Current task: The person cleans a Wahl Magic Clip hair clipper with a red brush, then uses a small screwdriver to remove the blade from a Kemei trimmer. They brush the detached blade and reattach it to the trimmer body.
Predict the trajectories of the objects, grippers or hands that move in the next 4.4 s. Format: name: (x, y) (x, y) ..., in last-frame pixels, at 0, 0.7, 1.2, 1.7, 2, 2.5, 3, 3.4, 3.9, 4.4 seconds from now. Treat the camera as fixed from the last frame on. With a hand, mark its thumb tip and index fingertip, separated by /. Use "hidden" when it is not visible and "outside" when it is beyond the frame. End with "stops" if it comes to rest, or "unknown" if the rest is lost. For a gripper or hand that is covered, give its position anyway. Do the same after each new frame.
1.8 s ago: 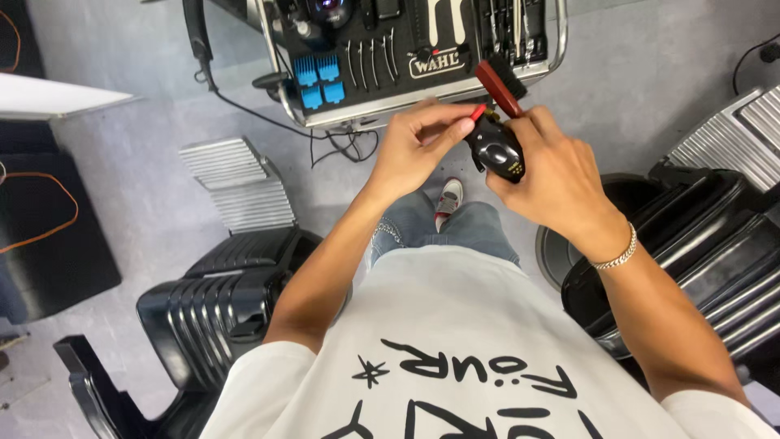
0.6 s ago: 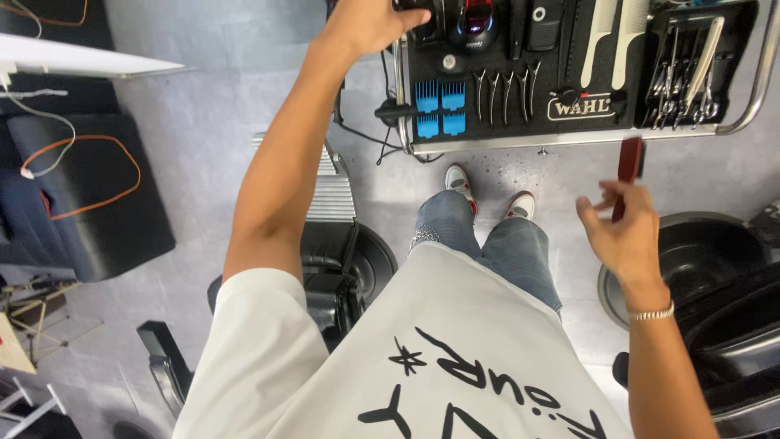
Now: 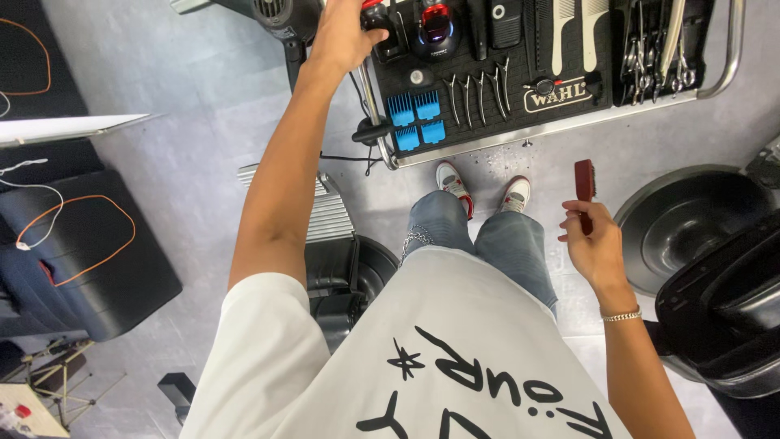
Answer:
black Wahl clipper with red blade guard: (384, 32) (364, 57) (364, 57) (364, 57) (364, 57) (364, 57) (364, 57) (364, 57) (364, 57) hidden
red cleaning brush: (585, 193) (620, 150) (587, 91) (554, 70) (561, 102) stops
black Kemei trimmer: (478, 28) (474, 9) (466, 21) (527, 69) (571, 156) (735, 345) (773, 307) outside (657, 257) (507, 316)
small black trimmer blade cover: hidden hidden (464, 1) (522, 31) (558, 104) (717, 280) (456, 60) hidden hidden hidden
left hand: (387, 33)/outside (489, 51)/(464, 11) (478, 60)/(447, 21) (543, 102)/(505, 66) (605, 188)/(563, 145) (680, 297)/(716, 278) (452, 59)/(452, 57) (449, 53)/(447, 54) (499, 105)/(485, 88) (522, 334)/(499, 296)
right hand: (571, 214)/(565, 208) (624, 180)/(638, 163) (586, 105)/(595, 103) (554, 114)/(575, 81) (603, 152)/(583, 134) (757, 337)/(657, 315) outside/(710, 329) outside/(708, 305) (684, 269)/(602, 239) (568, 324)/(584, 261)

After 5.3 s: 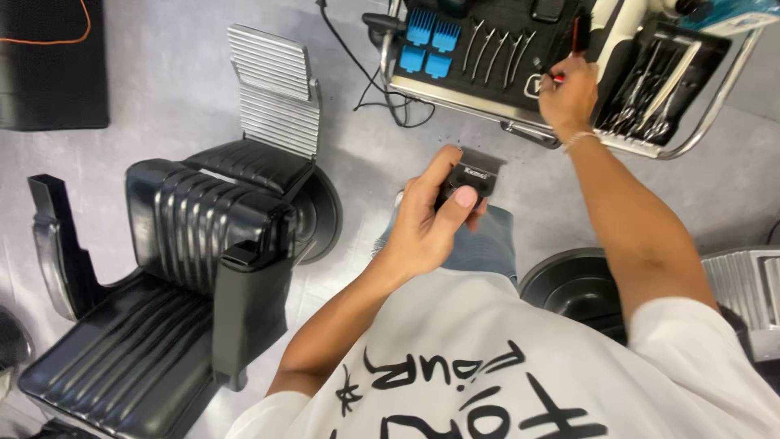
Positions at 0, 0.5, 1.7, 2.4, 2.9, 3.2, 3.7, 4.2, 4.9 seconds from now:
black Kemei trimmer: (469, 183) (438, 273) (446, 288) (429, 309) (437, 304) (442, 292) (453, 288) (436, 292) (442, 294)
small round-handled black screwdriver: (550, 78) (516, 353) (444, 383) (477, 397) (474, 390) (478, 373) (480, 335) (503, 378) (493, 356)
left hand: (474, 190)/(477, 184) (448, 297)/(452, 252) (449, 308)/(443, 276) (446, 328)/(437, 281) (453, 321)/(439, 274) (458, 309)/(444, 260) (466, 299)/(452, 262) (447, 320)/(454, 267) (458, 305)/(446, 262)
right hand: (542, 78)/(548, 74) (518, 341)/(530, 334) (476, 413)/(461, 379) (468, 383)/(481, 392) (466, 382)/(474, 384) (476, 368)/(469, 362) (482, 364)/(503, 367) (495, 368)/(500, 373) (483, 352)/(480, 354)

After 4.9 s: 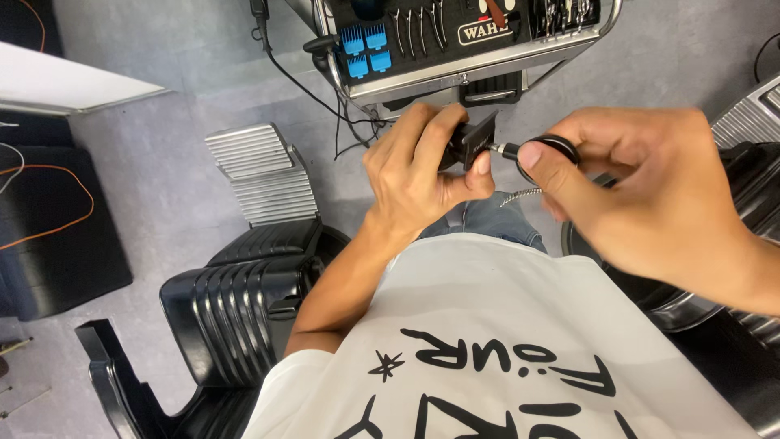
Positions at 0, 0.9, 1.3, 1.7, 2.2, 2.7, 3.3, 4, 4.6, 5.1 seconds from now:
black Kemei trimmer: (470, 141) (465, 136) (466, 136) (462, 133) (464, 138) (466, 130) (462, 136) (468, 139) (473, 122) (472, 133)
small round-handled black screwdriver: (544, 156) (548, 155) (540, 162) (565, 153) (547, 155) (514, 142) (553, 153) (549, 157) (540, 127) (558, 155)
right hand: (534, 161)/(534, 175) (536, 155)/(542, 170) (523, 164)/(536, 161) (552, 151)/(566, 148) (537, 163)/(541, 169) (532, 160)/(538, 154) (538, 157)/(535, 161) (543, 151)/(534, 170) (550, 116)/(565, 102) (547, 158)/(550, 161)

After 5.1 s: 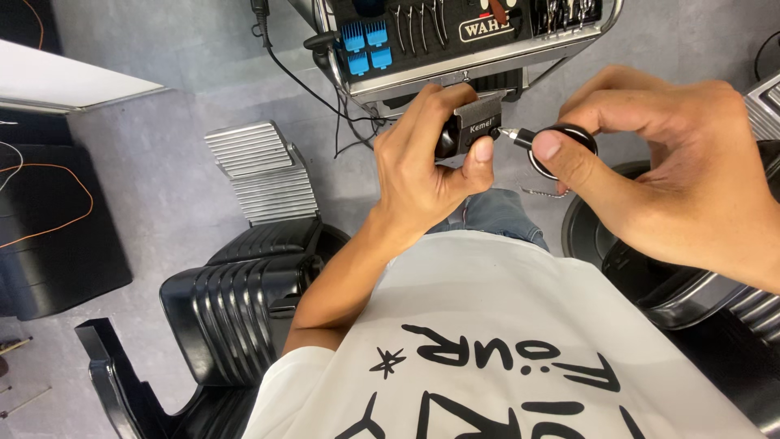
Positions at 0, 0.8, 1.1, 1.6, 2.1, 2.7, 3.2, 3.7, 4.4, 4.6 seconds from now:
black Kemei trimmer: (469, 127) (480, 123) (464, 124) (469, 131) (481, 135) (490, 126) (478, 142) (477, 136) stops
small round-handled black screwdriver: (557, 148) (541, 131) (622, 104) (555, 144) (553, 160) (528, 137) (560, 160) (554, 161) (541, 134) (594, 122)
left hand: (494, 131)/(470, 97) (501, 130)/(480, 96) (484, 130)/(468, 98) (495, 136)/(469, 101) (502, 138)/(471, 104) (504, 142)/(487, 113) (502, 148)/(477, 109) (503, 142)/(472, 107) (500, 141)/(481, 109) (501, 143)/(484, 112)
right hand: (545, 150)/(548, 154) (561, 141)/(559, 118) (604, 115)/(585, 82) (549, 164)/(536, 140) (548, 152)/(531, 148) (580, 162)/(550, 122) (555, 155)/(544, 167) (549, 153)/(539, 180) (588, 154)/(549, 118) (576, 129)/(578, 102)

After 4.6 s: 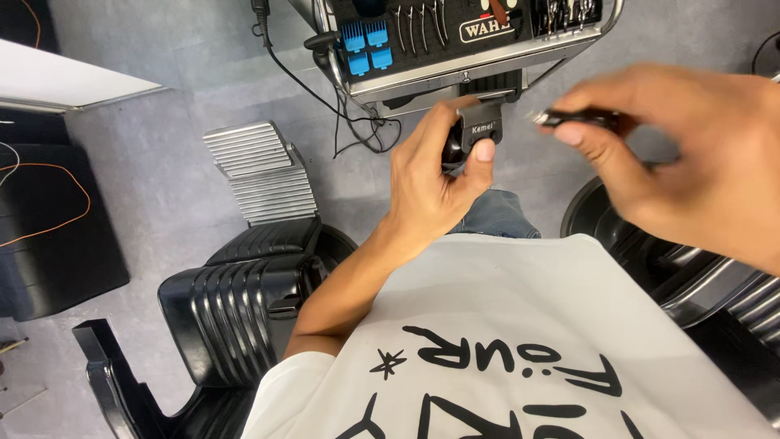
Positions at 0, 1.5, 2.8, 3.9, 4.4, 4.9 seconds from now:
black Kemei trimmer: (473, 130) (484, 129) (499, 126) (458, 99) (483, 93) (489, 126)
small round-handled black screwdriver: (585, 119) (592, 144) hidden (488, 55) (559, 47) (558, 147)
left hand: (494, 142)/(477, 111) (505, 144)/(487, 103) (514, 141)/(502, 115) (469, 90)/(470, 100) (504, 90)/(484, 75) (505, 138)/(490, 99)
right hand: (567, 126)/(569, 100) (529, 160)/(539, 131) (567, 128)/(545, 110) (474, 60)/(481, 51) (555, 59)/(550, 51) (549, 156)/(558, 153)

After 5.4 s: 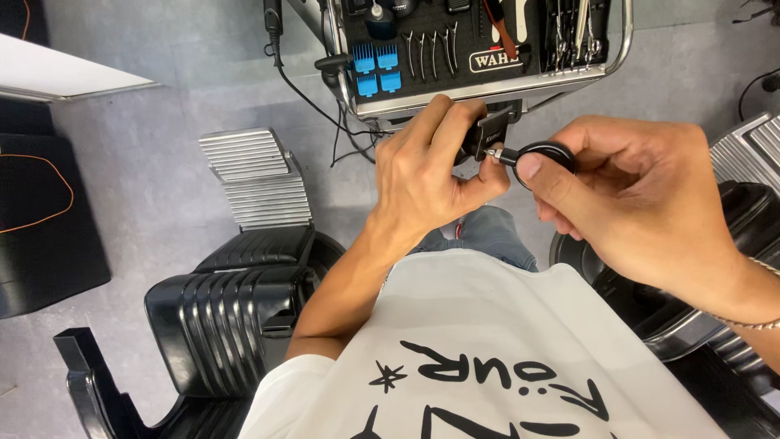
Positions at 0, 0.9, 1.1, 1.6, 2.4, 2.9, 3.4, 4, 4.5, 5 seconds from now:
black Kemei trimmer: (486, 135) (498, 146) (500, 145) (495, 133) (499, 139) (504, 152) (501, 155) (509, 154) (508, 151) (508, 164)
small round-handled black screwdriver: (540, 161) (537, 162) (539, 166) (545, 169) (550, 179) (568, 155) (598, 165) (574, 187) (570, 187) (563, 196)
left hand: (488, 149)/(478, 107) (499, 164)/(485, 125) (507, 165)/(497, 128) (511, 152)/(482, 104) (509, 156)/(490, 105) (518, 166)/(510, 127) (520, 168)/(506, 131) (514, 173)/(508, 126) (516, 169)/(504, 122) (518, 185)/(498, 142)
right hand: (530, 164)/(527, 181) (583, 183)/(545, 148) (570, 179)/(550, 152) (551, 161)/(535, 200) (537, 195)/(543, 197) (594, 178)/(554, 137) (580, 194)/(564, 158) (562, 203)/(559, 228) (553, 203)/(537, 214) (543, 216)/(560, 224)

